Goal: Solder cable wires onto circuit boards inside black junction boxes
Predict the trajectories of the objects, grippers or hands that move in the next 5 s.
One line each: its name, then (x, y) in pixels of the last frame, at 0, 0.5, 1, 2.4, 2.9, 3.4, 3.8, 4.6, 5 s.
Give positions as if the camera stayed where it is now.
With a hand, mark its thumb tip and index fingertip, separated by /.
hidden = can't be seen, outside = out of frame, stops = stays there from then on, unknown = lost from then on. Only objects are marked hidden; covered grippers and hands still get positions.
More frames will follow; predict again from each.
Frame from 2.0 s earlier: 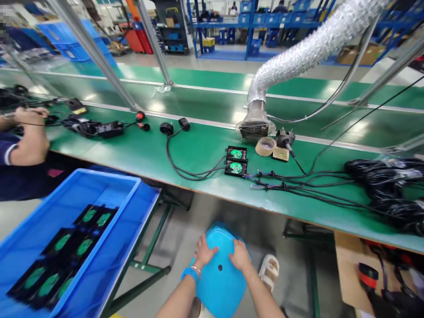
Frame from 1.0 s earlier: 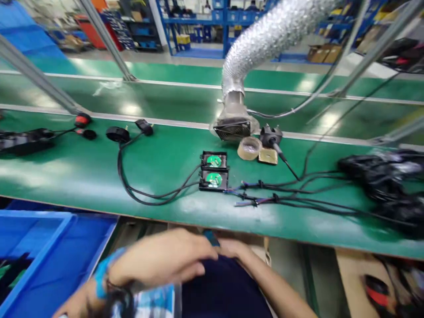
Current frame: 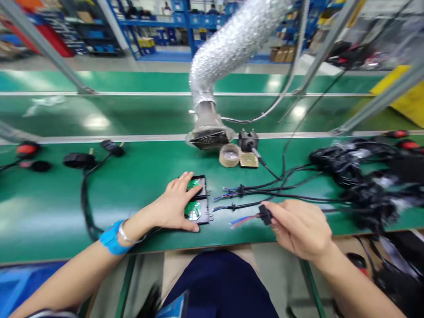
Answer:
black junction box with green circuit board: (197, 185) (197, 185) (202, 190) (205, 187) (205, 187) (205, 187) (205, 187) (208, 187) (202, 173)
black junction box with green circuit board: (195, 211) (182, 206) (202, 213) stops
coiled black cable with stripped wire ends: (272, 215) (240, 206) hidden (213, 210) (238, 207) (239, 222) (239, 236) (242, 219) (238, 217)
left hand: (195, 230)/(199, 186) (221, 208)/(219, 188) (214, 227)/(202, 183) (199, 186)/(211, 195) (200, 168)/(203, 177) unknown
right hand: (270, 212)/(262, 201) (233, 203)/(229, 202) (235, 188)/(235, 175) (214, 214)/(215, 215) (239, 193)/(240, 191) (362, 215)/(362, 219) (218, 198)/(218, 206) (240, 169)/(243, 169) (249, 144)/(256, 142)

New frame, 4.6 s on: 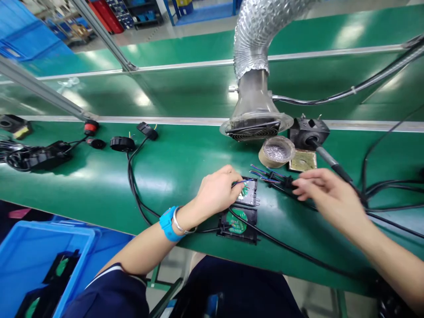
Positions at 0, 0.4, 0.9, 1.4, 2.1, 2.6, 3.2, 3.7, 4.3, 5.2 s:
black junction box with green circuit board: (244, 192) (238, 171) (240, 182) stops
soldering iron: (333, 164) (343, 157) (359, 178) (389, 195) (292, 227) (296, 209) (281, 200) (278, 199) (278, 199) (276, 207)
coiled black cable with stripped wire ends: (285, 246) (279, 240) (275, 250) (280, 263) (256, 231) (244, 225) stops
left hand: (242, 185)/(242, 185) (237, 178)/(234, 179) (239, 184)/(235, 195) (250, 190)/(251, 202) (223, 194)/(222, 198) (234, 176)/(234, 179) stops
right hand: (295, 180)/(298, 179) (317, 143)/(330, 139) (321, 164)/(333, 156) (370, 201)/(387, 173) (270, 203)/(269, 195) (271, 196)/(272, 187) (262, 193)/(262, 188) (261, 191)/(260, 187) (261, 193)/(262, 188) (259, 198)/(259, 193)

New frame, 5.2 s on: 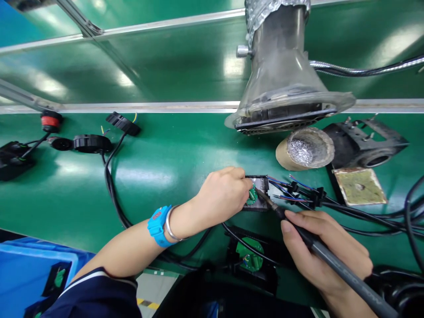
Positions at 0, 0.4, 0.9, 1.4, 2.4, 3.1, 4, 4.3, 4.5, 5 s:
soldering iron: (321, 250) (316, 254) (330, 258) (324, 254) (333, 252) (327, 249) (308, 265) (331, 266) (338, 267) (345, 281)
coiled black cable with stripped wire ends: (260, 254) (261, 254) (261, 254) (261, 256) (261, 259) (260, 258) (260, 257) (261, 259) (261, 260) (264, 268)
left hand: (247, 188)/(246, 190) (247, 188)/(245, 191) (246, 188)/(245, 192) (247, 192)/(246, 192) (244, 188)/(250, 192) (245, 188)/(250, 193) (244, 188)/(248, 193) (245, 188)/(246, 193) (243, 188)/(246, 192) (242, 189)/(253, 184)
right hand: (285, 222)/(286, 218) (282, 224)/(282, 219) (293, 227)/(299, 222) (289, 234)/(293, 220) (298, 229)/(295, 217) (295, 232)/(289, 217) (286, 238)/(281, 228) (302, 246)/(296, 233) (309, 242)/(306, 230) unknown

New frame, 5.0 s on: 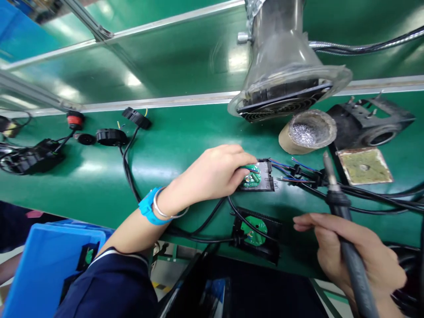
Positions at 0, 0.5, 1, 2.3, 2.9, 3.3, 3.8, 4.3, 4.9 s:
black junction box with green circuit board: (256, 234) (256, 234) (256, 234) (256, 234) (256, 234) (256, 234) (258, 220) (251, 221) (257, 231)
soldering iron: (336, 239) (341, 250) (320, 223) (354, 235) (374, 264) (377, 274) (341, 255) (333, 235) (374, 196)
coiled black cable with stripped wire ends: (265, 236) (264, 239) (263, 233) (266, 234) (272, 244) (282, 249) (294, 231) (292, 222) (313, 236)
left hand: (245, 170)/(255, 166) (247, 171)/(251, 172) (250, 171)/(251, 174) (249, 171)/(250, 176) (246, 171)/(249, 176) (247, 172)/(252, 174) (259, 235)/(267, 212) (237, 241)/(258, 238) (250, 245)/(259, 239)

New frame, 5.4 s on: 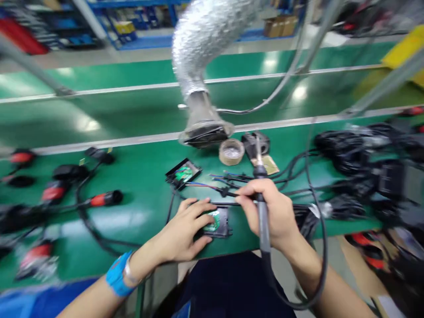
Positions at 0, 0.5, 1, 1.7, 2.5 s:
soldering iron: (262, 208) (260, 224) (263, 226) (266, 225) (257, 196)
coiled black cable with stripped wire ends: (235, 193) (233, 221) (237, 222) (238, 227) (245, 194)
left hand: (206, 236)/(214, 225) (220, 219)/(224, 210) (228, 220)/(228, 208) (229, 211)/(236, 210) (228, 201)/(230, 206)
right hand: (243, 197)/(245, 196) (239, 225)/(244, 218) (243, 225)/(249, 221) (247, 226)/(255, 217) (248, 196)/(248, 189)

